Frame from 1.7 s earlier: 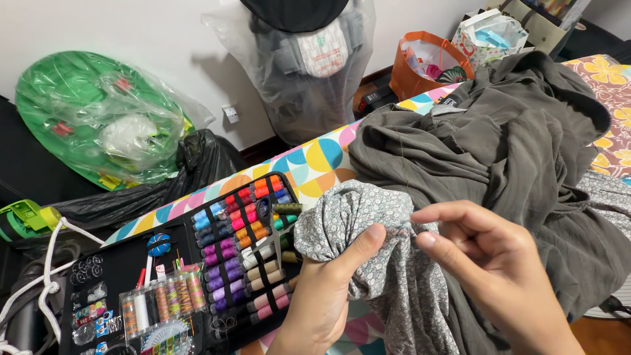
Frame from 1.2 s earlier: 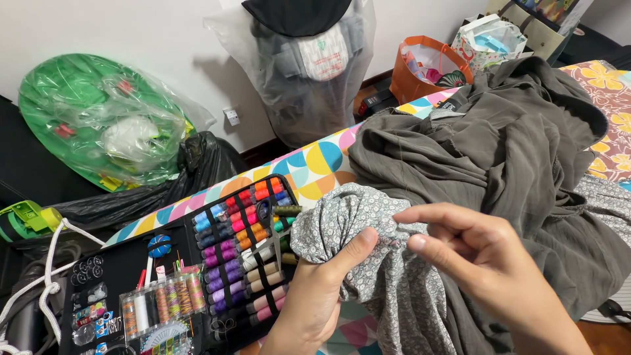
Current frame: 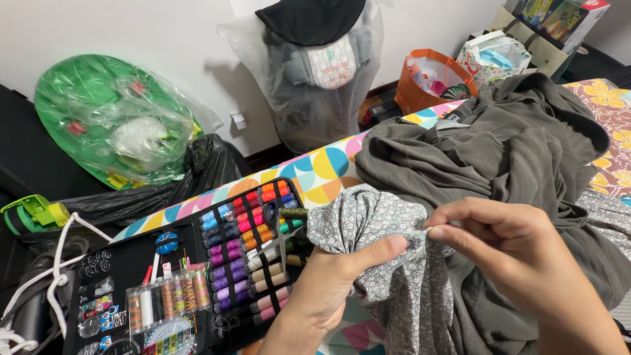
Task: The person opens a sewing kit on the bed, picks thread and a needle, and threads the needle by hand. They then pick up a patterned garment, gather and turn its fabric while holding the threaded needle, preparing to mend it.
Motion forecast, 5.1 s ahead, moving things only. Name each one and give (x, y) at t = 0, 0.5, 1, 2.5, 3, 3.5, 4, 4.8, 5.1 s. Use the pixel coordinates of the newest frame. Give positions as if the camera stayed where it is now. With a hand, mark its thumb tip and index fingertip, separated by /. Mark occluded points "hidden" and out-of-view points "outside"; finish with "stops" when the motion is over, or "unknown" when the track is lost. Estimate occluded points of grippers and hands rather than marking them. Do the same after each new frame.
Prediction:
threaded sewing needle: (423, 232) (433, 230) hidden (427, 253) (428, 252) (428, 252) (427, 251) (428, 253) (446, 252)
left hand: (397, 247)/(392, 214) (392, 240)/(390, 214) (387, 236)/(389, 213) (385, 238)/(384, 213) unknown
right hand: (442, 236)/(437, 227) (481, 238)/(455, 229) (484, 248)/(466, 230) (443, 266)/(444, 257) (443, 265)/(443, 257) (444, 265)/(439, 257) (441, 262)/(436, 253) (443, 265)/(436, 257) (464, 262)/(457, 254)

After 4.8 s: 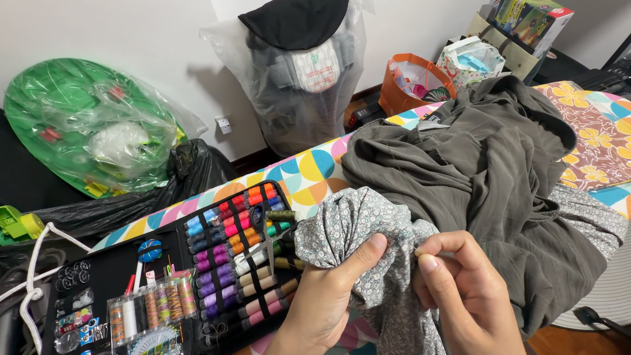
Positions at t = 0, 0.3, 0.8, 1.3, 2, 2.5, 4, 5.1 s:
threaded sewing needle: (414, 252) (431, 252) (410, 231) (425, 233) (418, 269) (416, 263) (419, 264) (422, 266)
left hand: (377, 241)/(376, 216) (391, 242)/(381, 212) (386, 235)/(382, 214) (411, 259)/(403, 231) (400, 249)/(392, 221) (399, 248)/(390, 217) (410, 258)/(397, 224) (409, 255)/(399, 224)
right hand: (428, 264)/(421, 256) (447, 260)/(441, 253) (419, 243)/(411, 234) (439, 235)/(435, 235) (438, 288)/(433, 276) (433, 282)/(430, 273) (434, 280)/(433, 274) (437, 278)/(437, 273)

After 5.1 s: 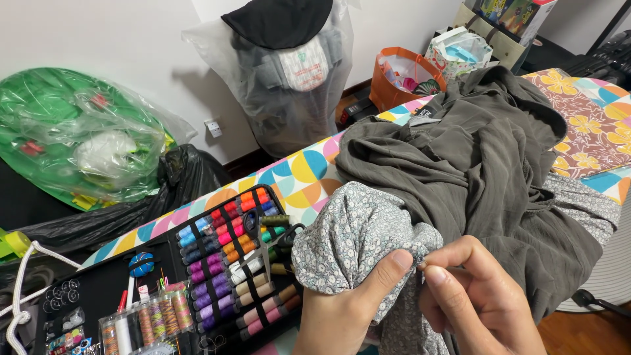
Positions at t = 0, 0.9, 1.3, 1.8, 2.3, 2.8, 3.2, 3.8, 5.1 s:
threaded sewing needle: (419, 264) (417, 259) (411, 251) (394, 223) (388, 66) (383, 215) (386, 138) (371, 217) (367, 156)
left hand: (403, 257)/(392, 225) (401, 252)/(394, 227) (391, 242)/(381, 215) (389, 239)/(378, 209) (364, 228)/(352, 192) (362, 231)/(355, 206) (362, 235)/(354, 206) stops
right hand: (434, 276)/(435, 271) (427, 268)/(427, 268) (426, 262)/(429, 246) (409, 227)/(407, 223) (400, 75)/(395, 95) (390, 217)/(386, 219) (385, 141)/(382, 131) (376, 214)/(373, 217) (367, 155)/(370, 161)

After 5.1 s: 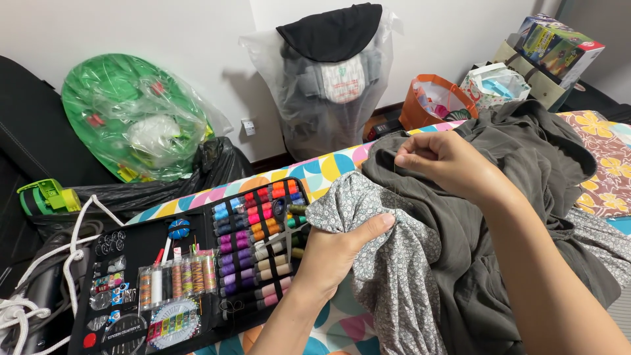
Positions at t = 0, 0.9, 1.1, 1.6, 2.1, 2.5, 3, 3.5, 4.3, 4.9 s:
threaded sewing needle: (396, 161) (403, 204) (399, 226) (463, 234) (442, 233) (420, 250) (418, 248) (417, 250) (423, 250) (428, 251)
left hand: (386, 221)/(379, 197) (388, 219)/(384, 200) (390, 216)/(386, 198) (395, 219)/(387, 195) (396, 226)/(389, 196) (397, 229)/(387, 194) (399, 231)/(391, 197) (401, 233)/(393, 202) (406, 237)/(398, 211) (410, 239)/(404, 217)
right hand: (397, 160)/(399, 167) (410, 206)/(408, 211) (409, 235)/(414, 229) (479, 242)/(467, 237) (461, 255)/(450, 236) (437, 271)/(434, 257) (431, 269)/(425, 253) (430, 270)/(424, 254) (434, 267)/(428, 255) (436, 267)/(432, 261)

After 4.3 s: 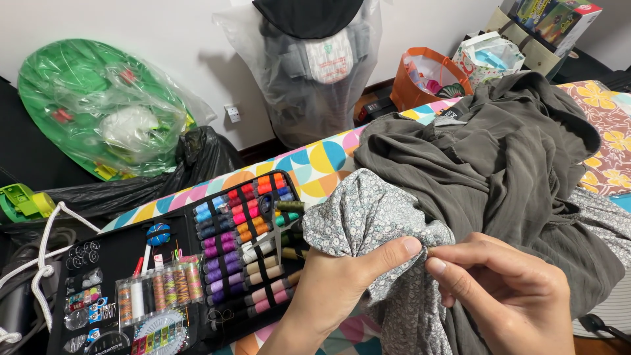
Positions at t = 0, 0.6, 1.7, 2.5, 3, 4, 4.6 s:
gray floral patterned garment: (392, 252) (396, 254) (401, 253) (402, 252) (407, 256) (416, 262) (413, 261)
threaded sewing needle: (426, 250) (432, 252) (435, 254) (436, 233) (453, 241) (447, 235) (446, 242)
left hand: (410, 244)/(398, 212) (414, 247)/(406, 219) (420, 246)/(410, 218) (426, 237)/(412, 214) (429, 239)/(411, 219) (443, 258)/(428, 230) (442, 255)/(424, 227)
right hand: (438, 270)/(432, 257) (441, 270)/(436, 263) (461, 261)/(464, 252) (446, 253)/(453, 230) (469, 247)/(463, 241) (461, 240)/(452, 243) (460, 258)/(465, 248)

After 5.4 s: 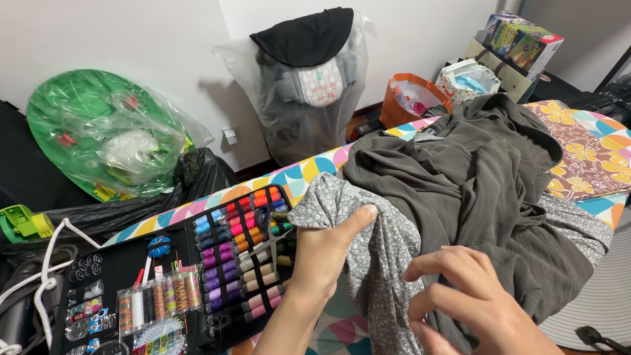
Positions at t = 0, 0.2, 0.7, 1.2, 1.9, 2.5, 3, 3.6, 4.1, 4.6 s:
gray floral patterned garment: (377, 245) (371, 243) (366, 243) (376, 236) (403, 262) (420, 294) (428, 302) (424, 285) (399, 239) (386, 226)
threaded sewing needle: hidden hidden hidden (394, 244) (420, 278) (440, 254) (470, 249) (466, 231) (424, 190) (407, 174)
left hand: (371, 213)/(361, 192) (362, 206)/(351, 187) (361, 194)/(352, 179) (371, 156)/(366, 149) (406, 165)/(391, 155) (430, 196)/(418, 184) (450, 213)/(434, 198) (450, 215)/(430, 207) (425, 186)/(411, 183) (407, 190)/(395, 176)
right hand: (422, 328)/(423, 317) (418, 332)/(424, 327) (400, 276)/(401, 280) (394, 248)/(396, 248) (422, 283)/(421, 280) (435, 256)/(439, 247) (462, 245)/(461, 245) (483, 238)/(466, 225) (428, 197)/(421, 195) (418, 176)/(414, 179)

